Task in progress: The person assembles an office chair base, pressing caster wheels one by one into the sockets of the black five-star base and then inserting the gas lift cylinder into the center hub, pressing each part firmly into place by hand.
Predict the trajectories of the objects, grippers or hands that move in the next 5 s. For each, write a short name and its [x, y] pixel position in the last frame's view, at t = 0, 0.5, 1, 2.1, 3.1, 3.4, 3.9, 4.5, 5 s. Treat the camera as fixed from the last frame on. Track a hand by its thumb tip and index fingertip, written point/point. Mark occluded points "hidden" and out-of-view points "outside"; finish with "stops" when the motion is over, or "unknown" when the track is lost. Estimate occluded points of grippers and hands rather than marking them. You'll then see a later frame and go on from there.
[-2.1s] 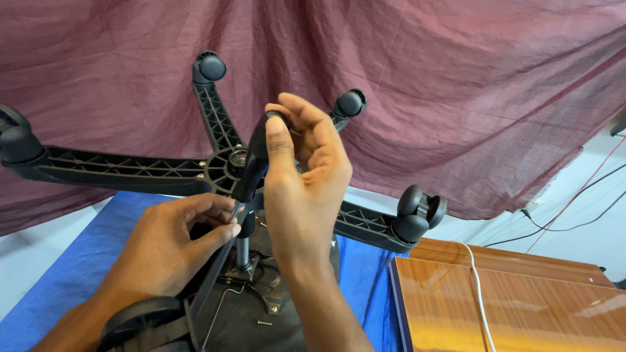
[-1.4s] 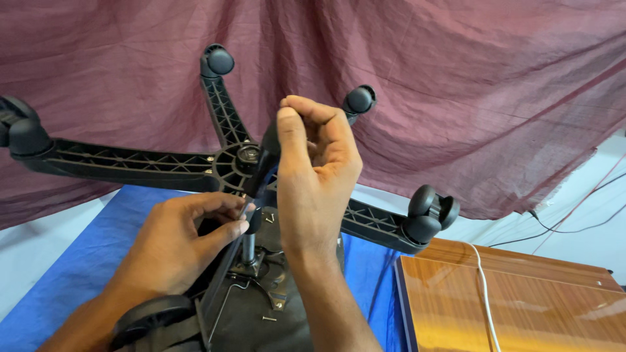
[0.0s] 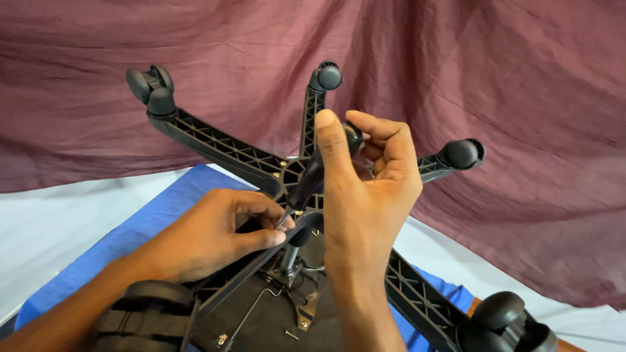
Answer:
black-handled screwdriver: [315, 173] [312, 167] [318, 169] [302, 167] [306, 168] [304, 170] [306, 165] [297, 179] [289, 169]
left hand: [288, 239]/[292, 228] [287, 236]/[289, 224] [288, 237]/[291, 226] [282, 237]/[293, 223] [280, 240]/[289, 220] [285, 236]/[296, 222] [272, 229]/[279, 206] [262, 241]/[271, 218] [257, 240]/[273, 213]
right hand: [329, 124]/[344, 125] [337, 118]/[340, 104] [353, 113]/[350, 107] [316, 114]/[330, 108] [324, 122]/[334, 112] [311, 127]/[335, 117] [327, 128]/[352, 100] [325, 141]/[348, 122] [319, 122]/[319, 111]

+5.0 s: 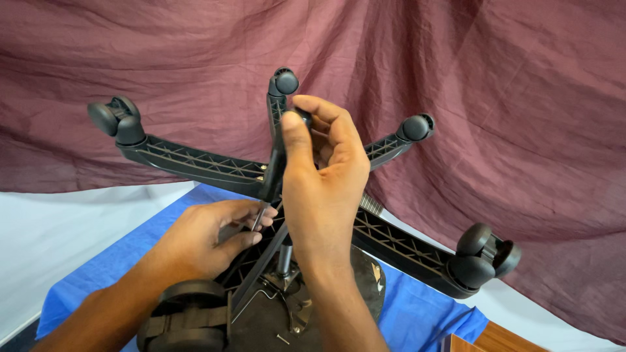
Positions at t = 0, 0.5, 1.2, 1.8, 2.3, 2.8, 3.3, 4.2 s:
right hand: [291, 115]/[292, 106] [292, 114]/[301, 97] [282, 108]/[286, 102] [269, 109]/[283, 104] [285, 114]/[298, 110] [282, 114]/[288, 99] [291, 122]/[296, 95] [275, 121]/[303, 85]

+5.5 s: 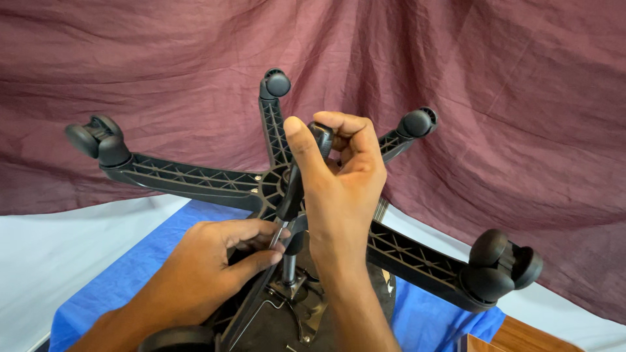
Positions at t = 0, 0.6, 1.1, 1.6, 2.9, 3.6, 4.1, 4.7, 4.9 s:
right hand: [296, 128]/[315, 122] [292, 129]/[305, 112] [299, 126]/[304, 115] [306, 127]/[315, 111] [297, 115]/[295, 112] [305, 117]/[306, 108] [309, 126]/[315, 110] [316, 129]/[310, 120] [290, 126]/[306, 124]

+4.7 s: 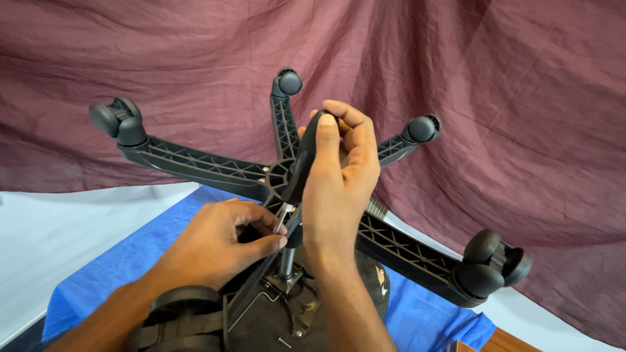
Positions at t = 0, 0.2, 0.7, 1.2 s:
right hand: [327, 115]/[321, 108] [301, 112]/[316, 112] [299, 108]/[308, 110] [315, 108]/[325, 109]

